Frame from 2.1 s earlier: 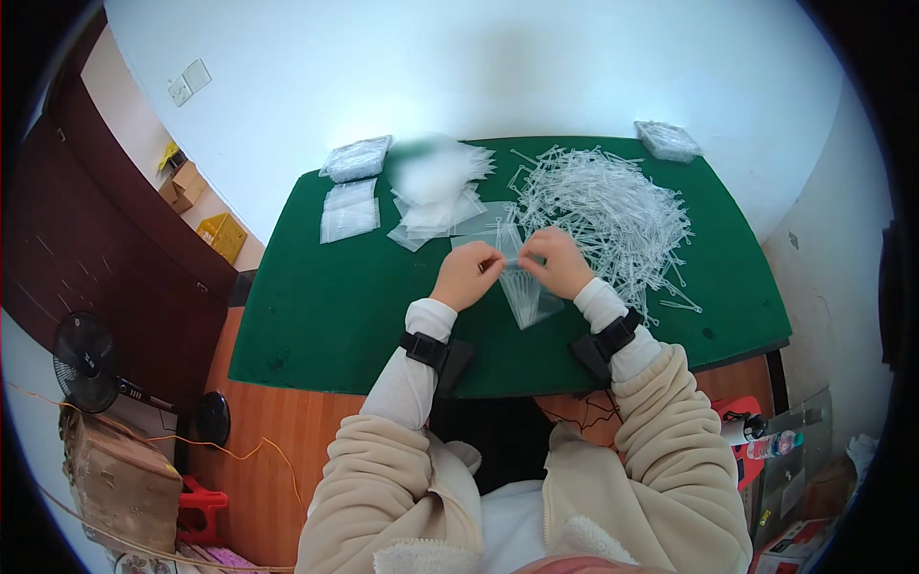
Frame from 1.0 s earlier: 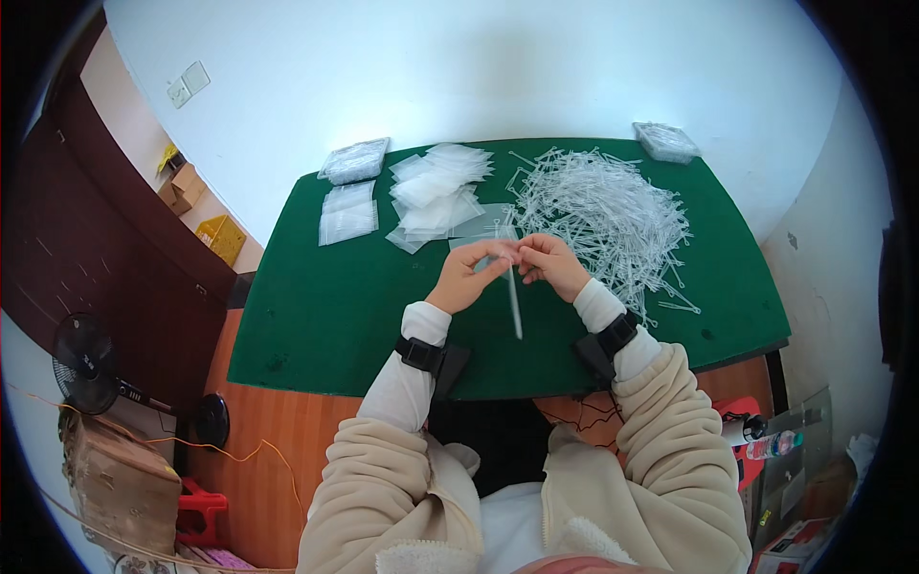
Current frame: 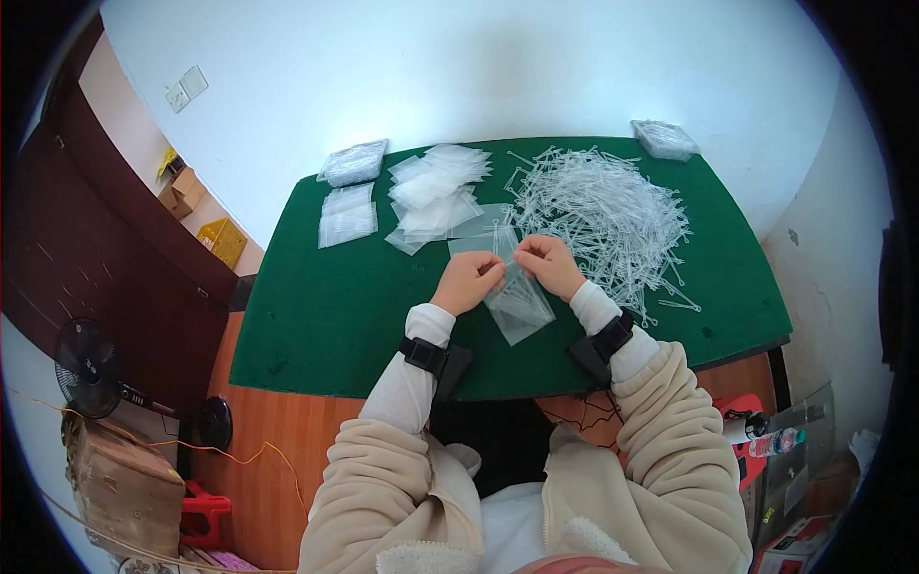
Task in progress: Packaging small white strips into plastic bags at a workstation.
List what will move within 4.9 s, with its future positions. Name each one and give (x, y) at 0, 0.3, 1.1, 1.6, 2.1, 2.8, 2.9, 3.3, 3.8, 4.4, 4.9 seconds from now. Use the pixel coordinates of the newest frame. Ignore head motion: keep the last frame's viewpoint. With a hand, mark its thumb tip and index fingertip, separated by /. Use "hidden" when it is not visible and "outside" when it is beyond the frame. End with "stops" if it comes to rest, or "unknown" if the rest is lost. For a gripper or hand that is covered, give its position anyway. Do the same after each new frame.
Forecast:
clear plastic bag filled with white strips: (518, 301) (518, 288) (532, 307) (526, 299) (534, 280) (524, 297) (521, 301) (521, 303) (523, 294) (535, 300) (533, 291)
right hand: (516, 256)/(518, 261) (534, 237)/(535, 237) (518, 274)/(521, 270) (526, 261)/(530, 259) (530, 240)/(532, 248) (518, 251)/(516, 258) (518, 250)/(516, 257) (515, 259)/(516, 266) (520, 253)/(523, 259) (516, 272)/(515, 264) (531, 252)/(533, 252)

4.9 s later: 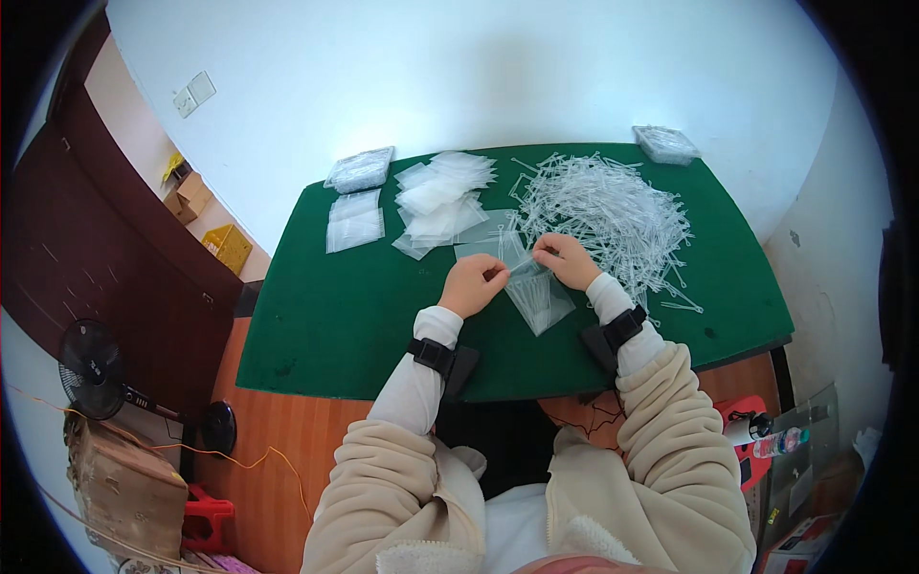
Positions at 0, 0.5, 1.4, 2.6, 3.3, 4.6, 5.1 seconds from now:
clear plastic bag filled with white strips: (538, 294) (538, 276) (526, 303) (531, 297) (532, 299) (534, 302) (524, 312)
right hand: (536, 256)/(538, 257) (542, 240)/(538, 245) (524, 254)/(526, 260) (533, 260)/(537, 260) (532, 264)/(535, 264) (522, 259)/(520, 265) (520, 266)/(523, 273)

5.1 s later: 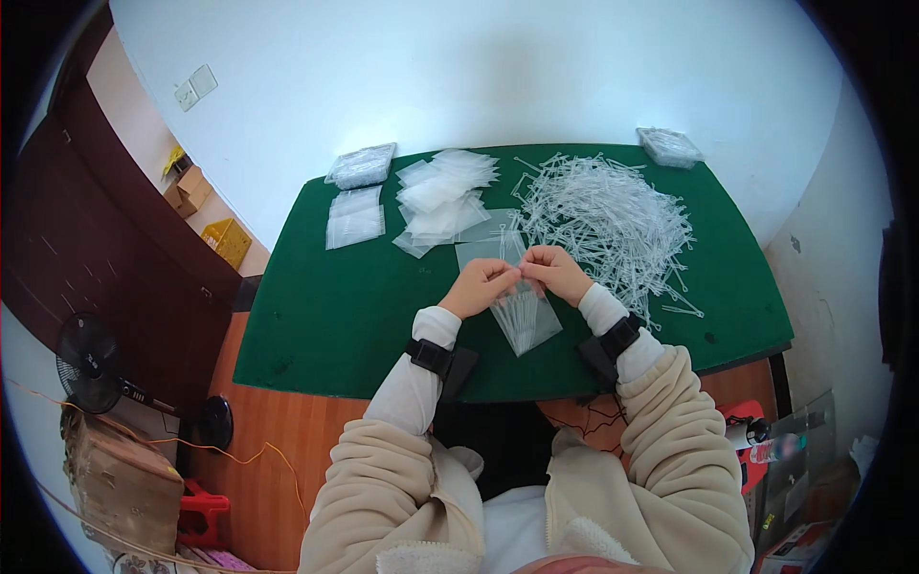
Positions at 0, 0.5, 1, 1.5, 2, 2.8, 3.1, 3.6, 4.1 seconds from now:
clear plastic bag filled with white strips: (524, 313) (529, 298) (532, 316) (532, 291) (509, 253) (355, 227) (352, 234) stops
empty clear plastic bag: (484, 250) (484, 250) (484, 250) (484, 250) (484, 250) (484, 250) (484, 250) (499, 256) (503, 265)
left hand: (518, 276)/(516, 285) (507, 273)/(506, 279) (511, 284)/(508, 283) (502, 274)/(501, 279) (474, 253)/(476, 254) (327, 247)/(327, 245) (323, 241)/(308, 238) (494, 272)/(483, 249) (499, 302)/(505, 276)
right hand: (521, 267)/(524, 274) (530, 256)/(535, 263) (526, 282)/(528, 280) (544, 245)/(547, 250) (545, 241)/(548, 249) (564, 240)/(570, 231) (569, 251)/(575, 235) (549, 262)/(545, 246) (519, 263)/(507, 243)

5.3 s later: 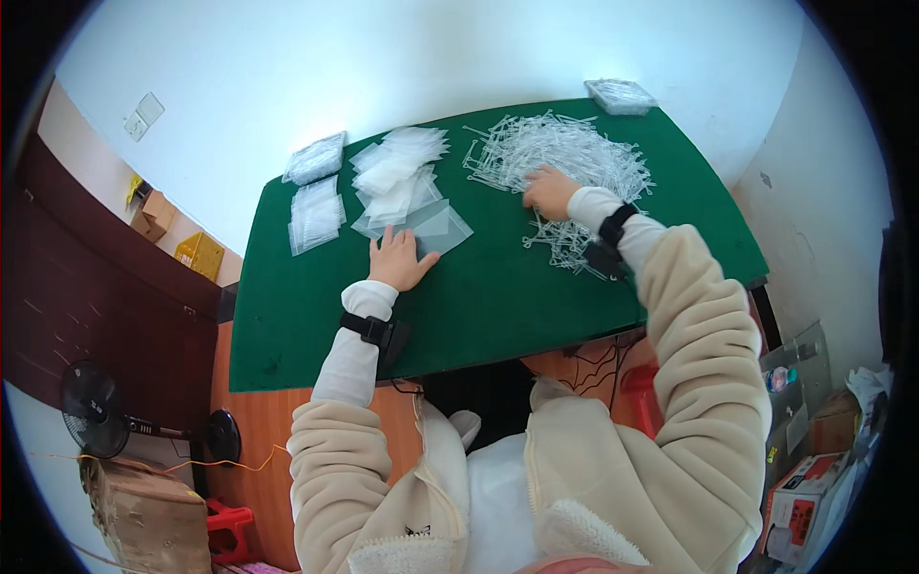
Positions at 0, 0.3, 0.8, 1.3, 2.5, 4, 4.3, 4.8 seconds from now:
small bunch of white strips: hidden hidden hidden hidden hidden (483, 201) (477, 218) (480, 233)
left hand: (436, 256)/(409, 230) (465, 233)/(448, 204) (475, 234)/(467, 215) (469, 234)/(466, 223) (468, 222)/(467, 208) (449, 212)/(460, 209) (469, 219)/(482, 220) (479, 225)/(492, 233)
right hand: (542, 204)/(526, 203) (611, 244)/(591, 248) (615, 250)/(592, 246) (659, 243)/(654, 218) (488, 222)/(487, 220) (491, 202)/(487, 197) (484, 209)/(478, 202) (484, 212)/(479, 205)

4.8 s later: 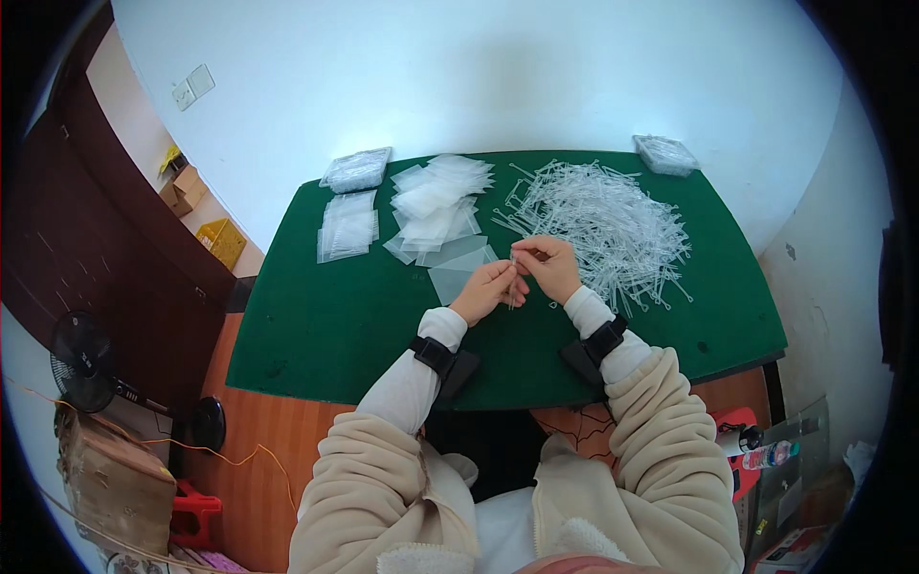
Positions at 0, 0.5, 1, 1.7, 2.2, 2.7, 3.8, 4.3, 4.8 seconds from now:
small bunch of white strips: (513, 276) (477, 250) (483, 251) (512, 265) (511, 269) (517, 275) (490, 260) (487, 257) (484, 255)
left hand: (513, 267)/(524, 277) (475, 244)/(486, 250) (480, 247)/(494, 250) (509, 264)/(523, 273) (514, 268)/(527, 275) (518, 276)/(528, 285) (486, 248)/(501, 253) unknown
right hand: (520, 254)/(515, 247) (527, 265)/(526, 256) (524, 256)/(522, 251) (522, 249)/(520, 244) (517, 257)/(513, 250) (525, 249)/(522, 245) (537, 255)/(537, 256) (536, 244)/(538, 240) (538, 261)/(540, 259)

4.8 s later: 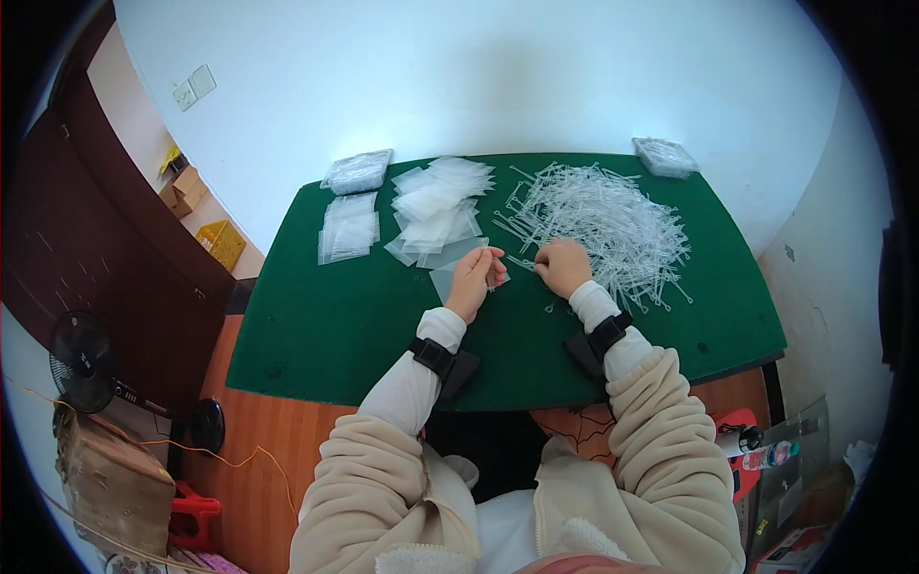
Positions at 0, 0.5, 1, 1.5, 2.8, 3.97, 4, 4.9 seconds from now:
small bunch of white strips: (485, 256) (482, 254) (502, 262) (484, 254) (514, 273) (502, 262) (500, 261) (516, 270)
right hand: (539, 263)/(541, 261) (537, 249)/(534, 244) (519, 268)/(522, 264) (533, 242)/(532, 235) (521, 262)/(516, 261) (535, 246)/(535, 244) (535, 247)/(534, 243) (524, 252)/(521, 251)

